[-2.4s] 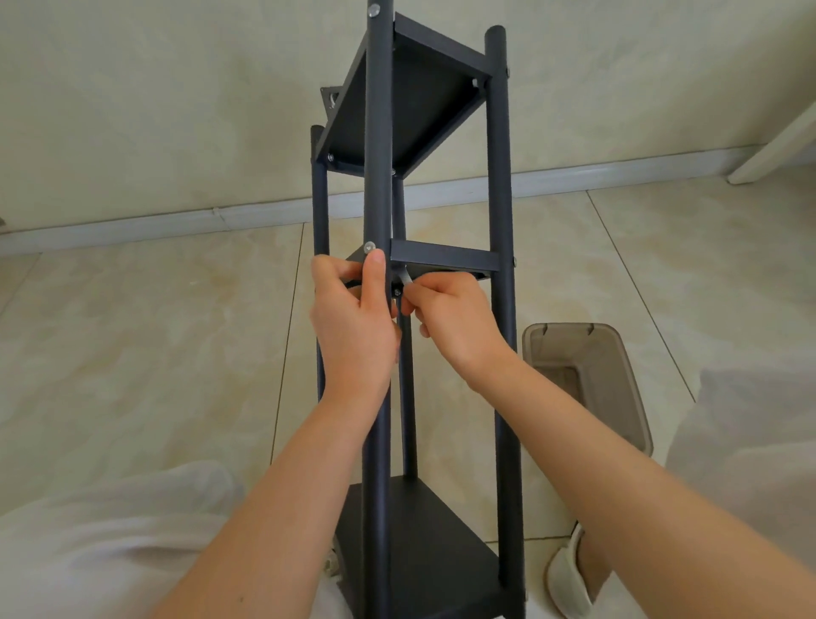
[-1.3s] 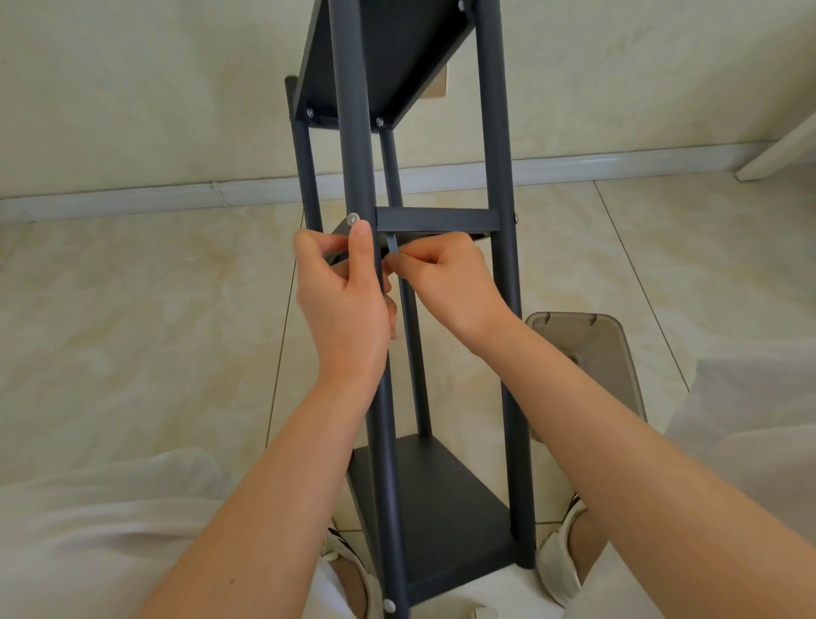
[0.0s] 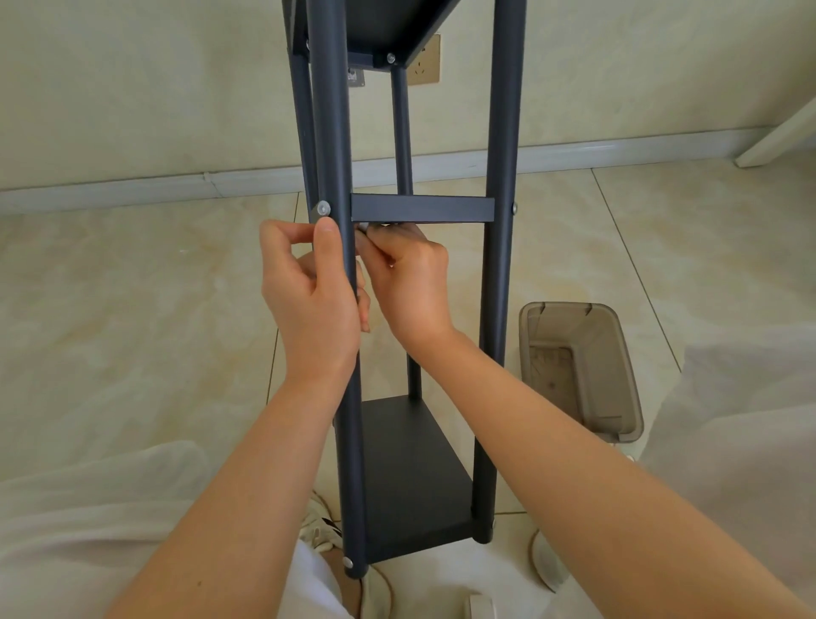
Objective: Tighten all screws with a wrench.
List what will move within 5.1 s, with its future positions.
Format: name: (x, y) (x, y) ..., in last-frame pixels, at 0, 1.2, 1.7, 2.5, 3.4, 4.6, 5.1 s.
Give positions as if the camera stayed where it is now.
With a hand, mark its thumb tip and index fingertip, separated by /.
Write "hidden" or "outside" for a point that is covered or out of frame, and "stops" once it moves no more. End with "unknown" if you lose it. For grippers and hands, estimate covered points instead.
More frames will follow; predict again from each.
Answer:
black three-tier metal shelf rack: (398, 223) (388, 220) (393, 220) (394, 220) (398, 222) (400, 218) (421, 219)
small silver wrench: (365, 230) (372, 234) (364, 232) (377, 246) (366, 234) (465, 219) (508, 127)
left hand: (318, 216)/(323, 240) (301, 226)/(312, 245) (307, 228)/(317, 246) (309, 225)/(319, 244) (311, 223)/(322, 242) (322, 222)/(324, 249) (364, 238)/(336, 250)
right hand: (367, 233)/(363, 252) (380, 243)/(363, 265) (365, 238)/(358, 268) (375, 258)/(376, 293) (366, 240)/(366, 286) (470, 242)/(472, 266) (495, 155)/(489, 164)

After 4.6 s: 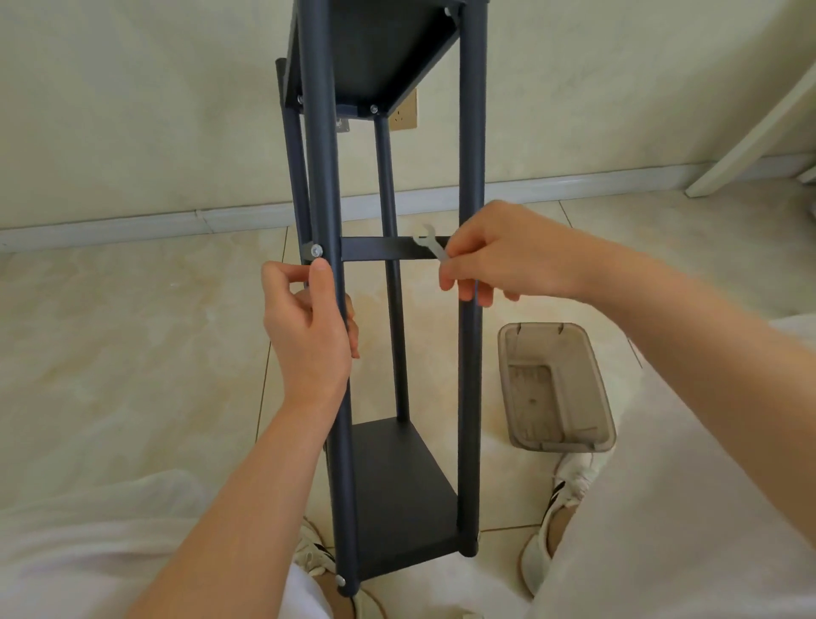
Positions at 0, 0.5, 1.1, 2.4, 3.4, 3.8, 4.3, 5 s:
black three-tier metal shelf rack: (383, 251) (401, 252) (413, 252) (407, 272) (411, 245) (410, 246) (416, 240) (375, 241)
small silver wrench: (439, 251) (472, 174) (466, 135) (361, 147) (386, 130) (452, 174) (436, 285) (358, 279)
left hand: (316, 256)/(318, 280) (352, 269)/(328, 280) (337, 278)/(326, 282) (398, 291)/(400, 300) (382, 273)/(383, 279) (391, 273)/(386, 275) (387, 258)/(382, 264) (328, 258)/(327, 267)
right hand: (443, 271)/(446, 290) (462, 197)/(458, 204) (451, 165)/(445, 176) (352, 177)/(337, 184) (380, 160)/(360, 167) (443, 193)/(430, 213) (432, 296)/(416, 309) (360, 293)/(346, 312)

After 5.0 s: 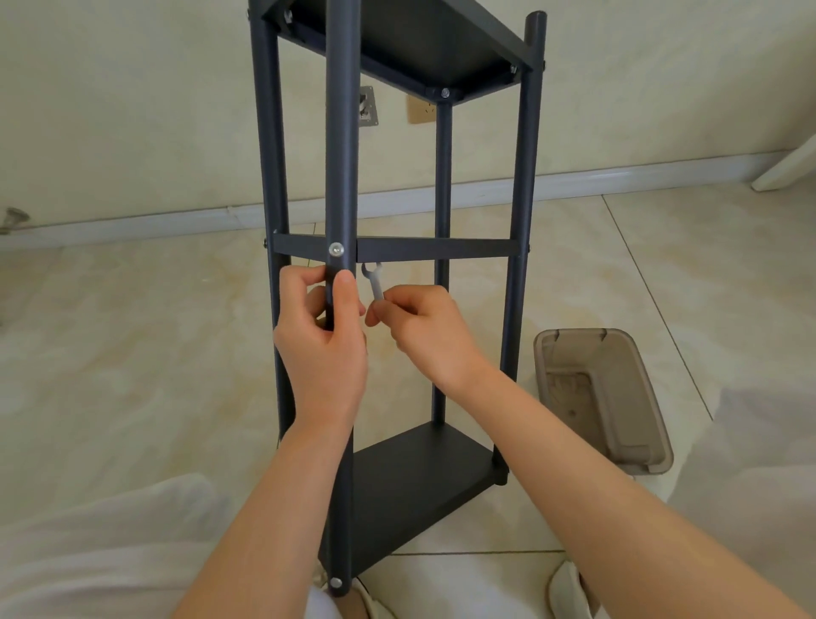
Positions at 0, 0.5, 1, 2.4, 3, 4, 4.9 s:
black three-tier metal shelf rack: (395, 250) (379, 257) (367, 260) stops
small silver wrench: (377, 288) (349, 287) (344, 282) (326, 302) (321, 288) (323, 299) (322, 287)
left hand: (344, 269)/(341, 279) (316, 285)/(311, 292) (308, 288)/(311, 286) (287, 290)/(284, 296) (284, 291)/(286, 297) (277, 294)/(280, 301) (283, 291)/(283, 299)
right hand: (380, 303)/(364, 325) (356, 302)/(341, 325) (349, 289)/(333, 307) (329, 317)/(322, 339) (323, 299)/(313, 329) (325, 311)/(323, 337) (329, 296)/(322, 320)

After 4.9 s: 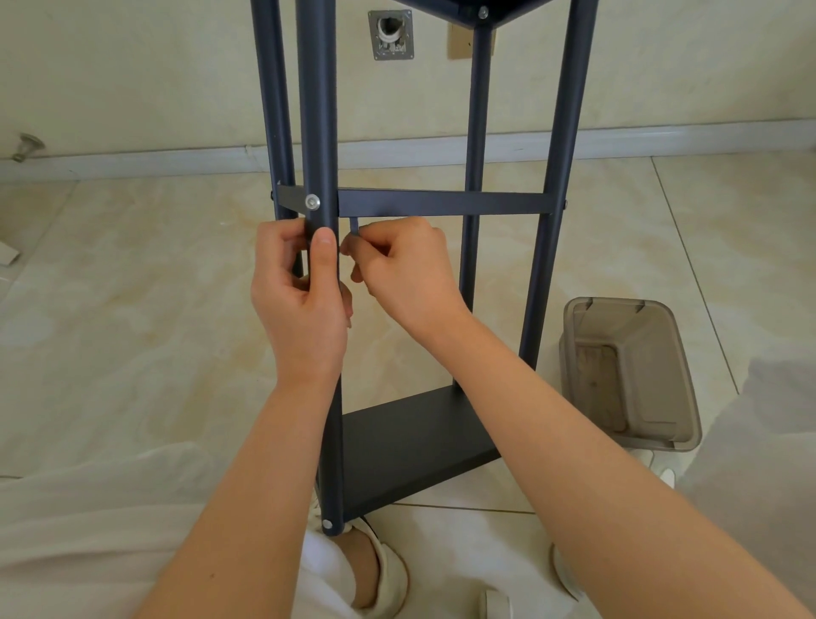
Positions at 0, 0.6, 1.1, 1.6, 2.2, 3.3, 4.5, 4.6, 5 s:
black three-tier metal shelf rack: (408, 203) (403, 204) (410, 203) (405, 202) (416, 207) (417, 213) (485, 216) (481, 219) (472, 213)
small silver wrench: (354, 227) (341, 230) (352, 229) (440, 288) (575, 183) (574, 65) outside (402, 3) outside
left hand: (316, 225)/(316, 233) (311, 227)/(313, 236) (317, 227)/(320, 234) (343, 227)/(324, 224) (330, 258)/(309, 255) (266, 254)/(251, 249) (310, 263)/(308, 238) (334, 212)/(362, 200) (453, 167)/(459, 169)
right hand: (362, 238)/(353, 264) (347, 237)/(338, 256) (351, 242)/(345, 268) (440, 299)/(437, 319) (561, 206)/(572, 207) (550, 107)/(520, 133) (391, 48)/(396, 93) (387, 63)/(370, 83) (378, 43)/(348, 51)

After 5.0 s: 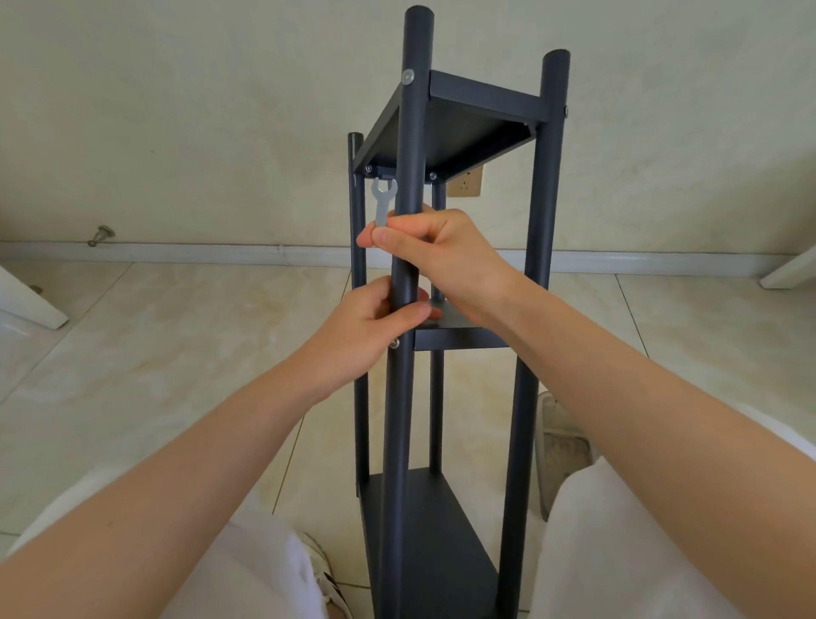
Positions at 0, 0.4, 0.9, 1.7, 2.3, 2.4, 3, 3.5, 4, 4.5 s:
black three-tier metal shelf rack: (433, 329) (422, 323) (422, 309) (427, 320) (418, 333) (419, 334) (420, 333) (424, 336) (421, 330) (419, 326)
small silver wrench: (381, 212) (370, 189) (443, 240) (418, 342) (403, 355) (404, 355) (399, 351) (401, 351) (409, 354) (401, 343)
left hand: (423, 299)/(428, 299) (411, 284)/(411, 280) (399, 272)/(405, 267) (399, 253)/(406, 270) (393, 267)/(400, 287) (394, 267)/(401, 289) (396, 263)/(402, 284) (402, 265)/(403, 285) (396, 259)/(401, 280) (394, 253)/(399, 275)
right hand: (379, 235)/(362, 240) (366, 215)/(347, 223) (435, 260)/(425, 279) (414, 353)/(400, 370) (402, 365)/(397, 397) (404, 361)/(392, 384) (396, 357)/(389, 380) (401, 357)/(402, 390) (410, 366)/(411, 392) (401, 352)/(397, 387)

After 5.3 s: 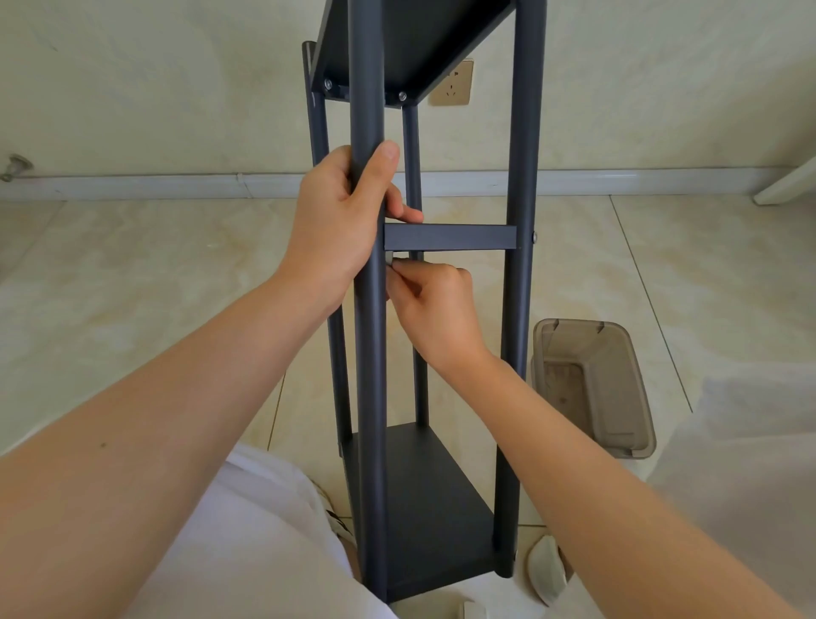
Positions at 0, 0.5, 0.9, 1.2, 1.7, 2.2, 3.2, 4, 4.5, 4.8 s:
black three-tier metal shelf rack: (421, 239) (420, 239) (421, 241) (420, 239) (419, 239) (418, 239) (421, 238) (442, 210) (432, 210) (436, 216)
small silver wrench: (389, 260) (398, 273) (405, 268) (399, 264) (387, 259) (391, 263) (543, 152) outside outside outside
left hand: (387, 141)/(393, 172) (386, 142)/(394, 171) (387, 142)/(394, 173) (383, 139)/(391, 168) (383, 135)/(390, 168) (380, 139)/(389, 172) (394, 160)/(385, 177) (383, 141)/(375, 154) (353, 150)/(338, 157) (341, 148)/(319, 143)
right hand: (392, 269)/(393, 303) (407, 285)/(411, 314) (416, 277)/(414, 300) (403, 272)/(406, 305) (391, 269)/(392, 302) (395, 272)/(396, 308) (531, 181)/(522, 192) (514, 20)/(496, 45) (460, 5)/(435, 25) (434, 29)/(411, 41)

